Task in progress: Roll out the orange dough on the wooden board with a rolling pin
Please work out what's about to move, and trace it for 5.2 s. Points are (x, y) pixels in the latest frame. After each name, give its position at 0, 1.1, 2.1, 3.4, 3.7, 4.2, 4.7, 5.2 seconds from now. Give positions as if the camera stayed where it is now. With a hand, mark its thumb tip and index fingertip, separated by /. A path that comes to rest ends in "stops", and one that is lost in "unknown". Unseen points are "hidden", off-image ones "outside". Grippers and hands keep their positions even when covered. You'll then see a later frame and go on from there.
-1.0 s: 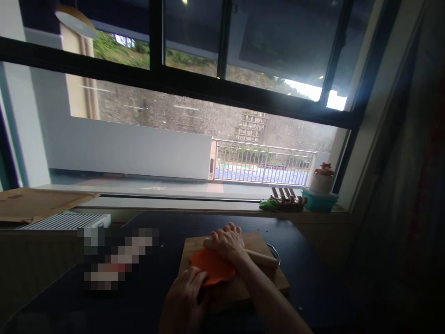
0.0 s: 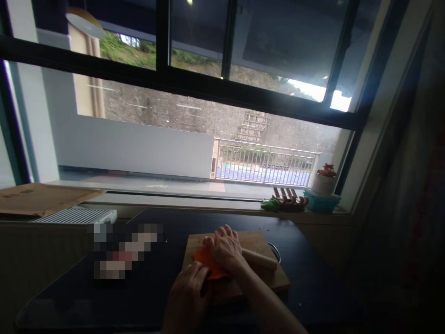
orange dough: (209, 263) (214, 262) (218, 251) (218, 264) (215, 264) (215, 264) stops
wooden rolling pin: (241, 253) (241, 248) (248, 239) (245, 250) (243, 254) (244, 253) (245, 253) (247, 242)
left hand: (207, 278)/(211, 274) (206, 281)/(211, 276) (195, 262)/(210, 249) (218, 282)/(221, 275) (217, 282)/(219, 273) (217, 282)/(219, 276) (217, 282)/(219, 276) (225, 278)/(220, 268)
right hand: (208, 238)/(212, 237) (215, 229)/(215, 233) (237, 224)/(238, 234) (224, 224)/(227, 227) (215, 234)/(218, 241) (217, 233)/(220, 236) (219, 230)/(221, 234) (234, 218)/(235, 224)

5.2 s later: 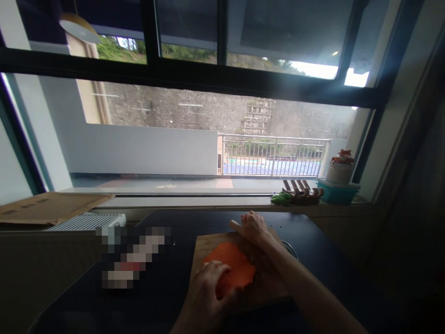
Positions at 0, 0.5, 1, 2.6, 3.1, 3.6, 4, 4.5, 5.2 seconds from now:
orange dough: (229, 267) (225, 269) (221, 261) (227, 274) (229, 274) (228, 269) stops
wooden rolling pin: (259, 240) (262, 242) (262, 242) (250, 251) (249, 253) (248, 250) (250, 245) (247, 246) hidden
left hand: (237, 284)/(231, 271) (232, 238)/(229, 233) (219, 230)/(217, 230) (202, 288)/(218, 270) (213, 285)/(225, 267) (217, 285)/(225, 272) stops
right hand: (243, 215)/(244, 221) (246, 231)/(249, 234) (246, 233)/(249, 236) (228, 232)/(227, 232) (226, 235)/(225, 240) (225, 233)/(225, 237) (227, 228)/(229, 229) (224, 232)/(224, 236) unknown

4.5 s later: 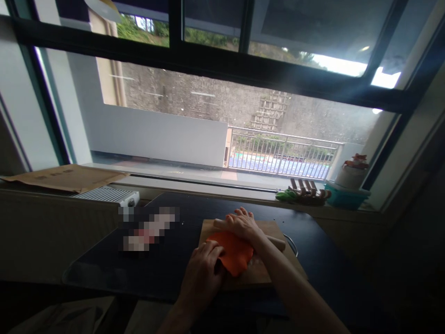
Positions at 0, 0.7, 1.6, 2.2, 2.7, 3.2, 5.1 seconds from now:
orange dough: (231, 251) (231, 251) (230, 255) (232, 240) (226, 248) stops
wooden rolling pin: (249, 235) hidden (246, 237) (259, 226) (255, 243) (256, 242) hidden
left hand: (220, 263)/(226, 252) (218, 263)/(226, 255) (221, 262)/(227, 257) (211, 234)/(220, 234) (229, 269)/(236, 262) (229, 267)/(236, 265) (237, 264)/(236, 271)

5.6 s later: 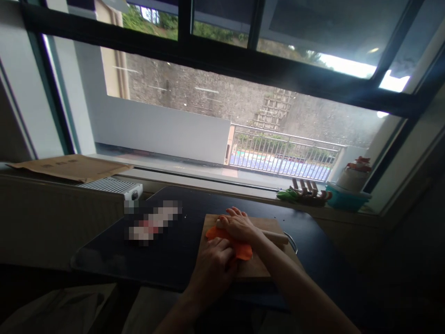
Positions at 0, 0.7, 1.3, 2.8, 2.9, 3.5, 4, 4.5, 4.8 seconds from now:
orange dough: (229, 246) (227, 246) (242, 239) (244, 247) (242, 241) (238, 254) (238, 257) (238, 258) (239, 253)
wooden rolling pin: (252, 232) (251, 229) (266, 225) (261, 233) (258, 234) (255, 236) (256, 241) (255, 241) (256, 233)
left hand: (236, 259)/(236, 264) (222, 265)/(226, 250) (240, 254)/(246, 253) (228, 239)/(239, 238) (226, 235)/(234, 235) (223, 260)/(230, 250) (226, 261)/(231, 255) stops
right hand: (222, 217)/(219, 219) (225, 209)/(225, 213) (251, 208)/(250, 218) (251, 210)/(247, 210) (248, 211)/(245, 209) (240, 222)/(234, 211) (239, 225)/(237, 218) (237, 223)/(236, 218) (240, 214)/(239, 211)

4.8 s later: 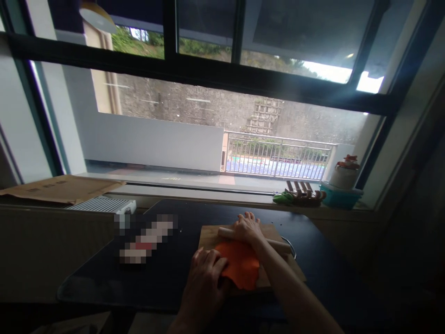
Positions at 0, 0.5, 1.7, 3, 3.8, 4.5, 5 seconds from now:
orange dough: (237, 263) (237, 263) (237, 266) (237, 265) (233, 264) (233, 254) (231, 259)
wooden rolling pin: (254, 240) (255, 243) (250, 242) (249, 240) (248, 233) (255, 250) (256, 252)
left hand: (224, 274)/(229, 265) (225, 273)/(230, 265) (221, 273)/(225, 270) (221, 273)/(225, 271) (210, 276)/(222, 260) (232, 270)/(236, 268) (232, 270)/(236, 265)
right hand: (237, 222)/(237, 219) (234, 225)/(233, 228) (226, 238)/(221, 236) (224, 234)/(224, 228) (228, 214)/(229, 220) (234, 226)/(235, 232) (225, 229)/(228, 232)

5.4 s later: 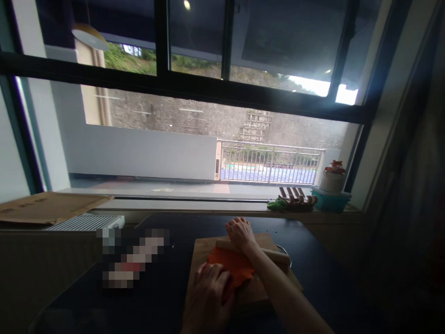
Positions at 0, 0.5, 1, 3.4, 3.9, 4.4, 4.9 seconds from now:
wooden rolling pin: (252, 251) (252, 250) (253, 252) (242, 243) (243, 248) (256, 261) (256, 261)
right hand: (227, 226)/(229, 230) (228, 223)/(231, 226) (222, 234)/(226, 239) (239, 227)/(240, 232) (229, 228)/(229, 232) (223, 238)/(225, 241) (223, 239)/(226, 242)

